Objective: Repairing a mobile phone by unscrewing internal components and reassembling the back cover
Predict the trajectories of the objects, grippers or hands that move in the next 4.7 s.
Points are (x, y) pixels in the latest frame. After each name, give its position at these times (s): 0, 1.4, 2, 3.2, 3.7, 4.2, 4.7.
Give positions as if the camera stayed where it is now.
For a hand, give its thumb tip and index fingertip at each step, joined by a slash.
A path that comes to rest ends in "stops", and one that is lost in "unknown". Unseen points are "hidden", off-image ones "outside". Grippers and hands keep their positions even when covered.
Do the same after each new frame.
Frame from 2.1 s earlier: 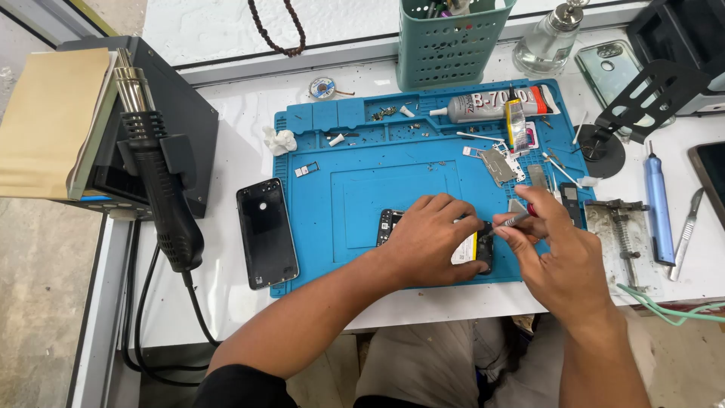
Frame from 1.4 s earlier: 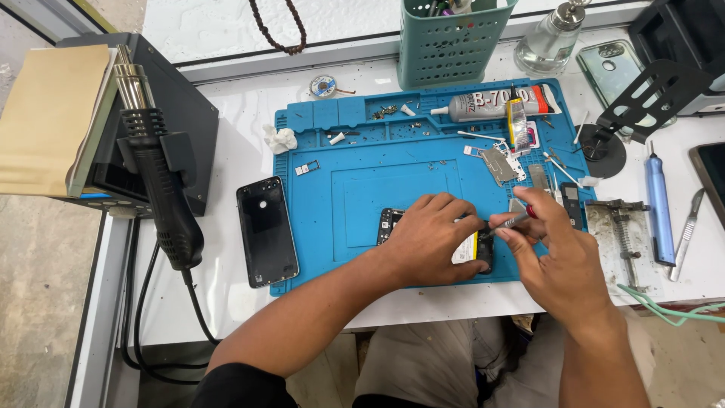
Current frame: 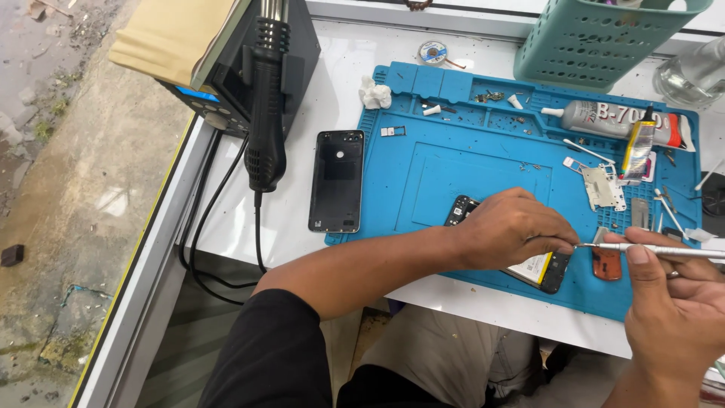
silver precision screwdriver with red cap: (663, 250) (689, 248) (688, 253) (625, 274) (611, 276) (600, 282) (609, 279)
left hand: (568, 251)/(575, 246) (568, 230)/(572, 225) (571, 232)/(570, 228) (559, 271)/(568, 257) (552, 267)/(561, 259) stops
right hand: (636, 238)/(629, 241) (667, 240)/outside (653, 245)/outside (598, 278)/(652, 242) (590, 279)/(628, 248) (590, 291)/(607, 262) (580, 289)/(614, 258)

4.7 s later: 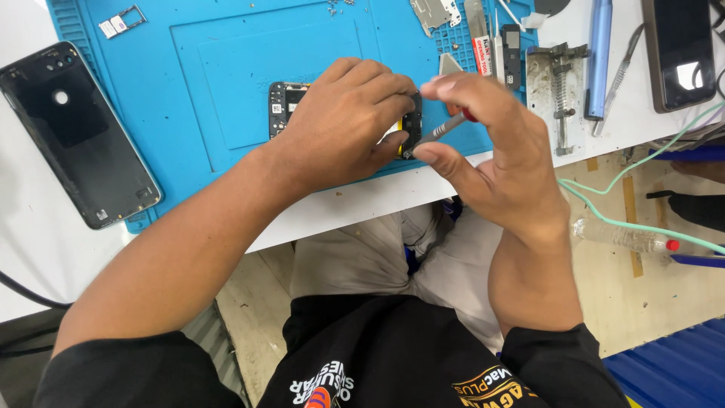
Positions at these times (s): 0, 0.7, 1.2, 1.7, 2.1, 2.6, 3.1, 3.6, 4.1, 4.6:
silver precision screwdriver with red cap: (446, 127) (439, 136) (452, 123) (439, 131) (445, 127) (507, 75) (501, 74) (518, 68) (515, 68) (514, 72)
left hand: (401, 132)/(405, 111) (394, 127)/(407, 110) (403, 135)/(410, 109) (401, 130)/(409, 111) (402, 131)/(408, 112) (412, 120)/(414, 111) (409, 110)/(406, 114) (398, 87)/(393, 107) stops
right hand: (421, 153)/(444, 96) (429, 144)/(435, 103) (410, 147)/(457, 85) (423, 142)/(440, 101) (427, 136)/(451, 92) (474, 88)/(548, 19) (466, 88)/(540, 20) (491, 73)/(584, 16) (485, 75)/(575, 16) (479, 82)/(575, 23)

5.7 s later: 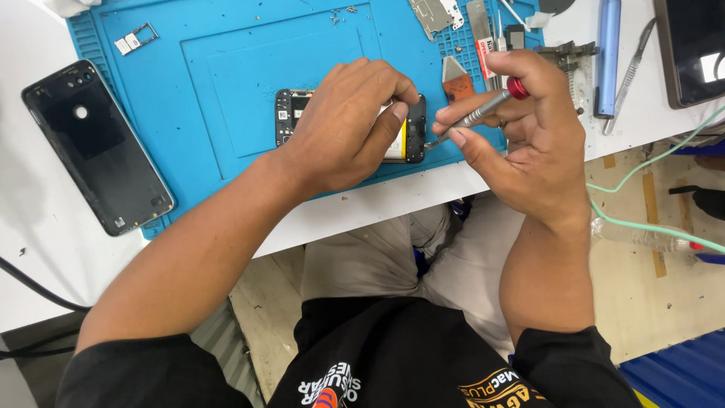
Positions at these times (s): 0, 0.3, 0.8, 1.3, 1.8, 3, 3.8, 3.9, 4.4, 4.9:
silver precision screwdriver with red cap: (479, 113) (475, 114) (457, 128) (470, 113) (464, 118) (500, 90) (513, 84) (516, 84) (520, 84) (517, 96)
left hand: (401, 107)/(412, 109) (400, 107)/(413, 108) (405, 107)/(412, 109) (408, 107)/(413, 109) (409, 108)/(413, 111) (408, 143)/(410, 131) (418, 131)/(416, 134) (416, 130)/(416, 131) (417, 128)/(417, 129) (414, 119)/(415, 117)
right hand: (455, 129)/(490, 64) (451, 130)/(484, 70) (444, 136)/(460, 88) (443, 131)/(475, 72) (432, 135)/(469, 82) (467, 93)/(533, 31) (484, 79)/(551, 31) (487, 79)/(558, 32) (494, 76)/(570, 31) (486, 96)/(573, 53)

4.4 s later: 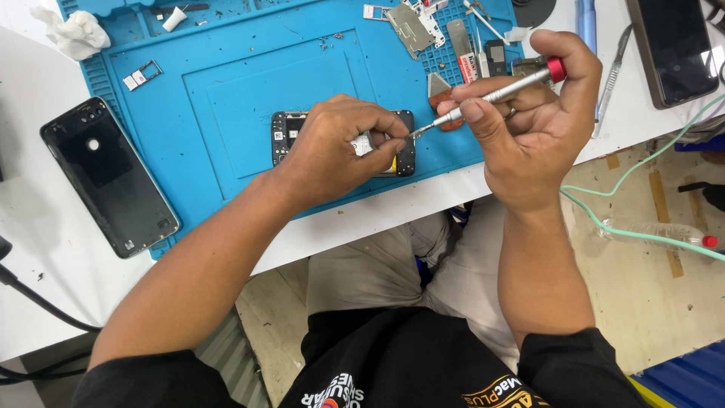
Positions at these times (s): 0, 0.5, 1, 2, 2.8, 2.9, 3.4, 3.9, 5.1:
silver precision screwdriver with red cap: (492, 99) (487, 110) (460, 119) (438, 126) (436, 125) (446, 119) (437, 126) (440, 126) (495, 97)
left hand: (404, 143)/(403, 144) (400, 135)/(401, 133) (386, 140)/(406, 123) (378, 136)/(406, 121) (379, 138)/(406, 122) (380, 136)/(403, 119) (380, 138)/(406, 118) (380, 138)/(400, 89) (397, 123)/(399, 134)
right hand: (467, 92)/(531, 49) (460, 112)/(532, 70) (439, 126)/(475, 72) (415, 135)/(439, 95) (420, 134)/(437, 88) (412, 141)/(451, 84) (422, 135)/(438, 92) (412, 144)/(442, 93) (471, 93)/(542, 48)

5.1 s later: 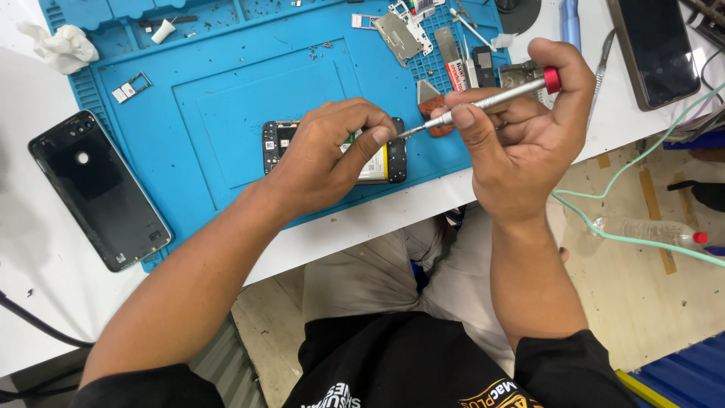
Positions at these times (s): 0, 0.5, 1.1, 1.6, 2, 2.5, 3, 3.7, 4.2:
silver precision screwdriver with red cap: (481, 104) (477, 103) (473, 105) (465, 107) (455, 110) (438, 122) (443, 112) (445, 112) (451, 107)
left hand: (387, 131)/(389, 141) (377, 124)/(386, 141) (378, 128)/(384, 144) (381, 132)/(395, 130) (380, 134)/(392, 131) (379, 134)/(393, 132) (376, 133)/(395, 125) (372, 134)/(393, 126) (389, 146)/(394, 135)
right hand: (458, 101)/(526, 56) (458, 102)/(526, 55) (445, 110)/(516, 65) (439, 113)/(491, 57) (435, 118)/(473, 64) (417, 132)/(443, 87) (430, 122)/(447, 72) (418, 121)/(454, 72) (424, 118)/(468, 56)

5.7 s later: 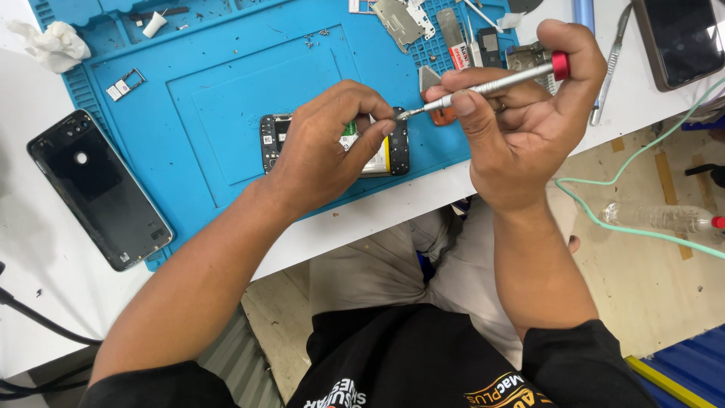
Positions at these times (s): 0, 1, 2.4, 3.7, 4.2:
silver precision screwdriver with red cap: (487, 88) (468, 107) (452, 111) (436, 118) (436, 121)
left hand: (391, 125)/(386, 120) (385, 120)/(387, 119) (370, 130)/(395, 112) (379, 128)/(398, 112) (381, 127)/(400, 108)
right hand: (459, 89)/(535, 37) (440, 115)/(502, 75) (432, 120)/(459, 65) (415, 129)/(423, 81) (406, 132)/(427, 87)

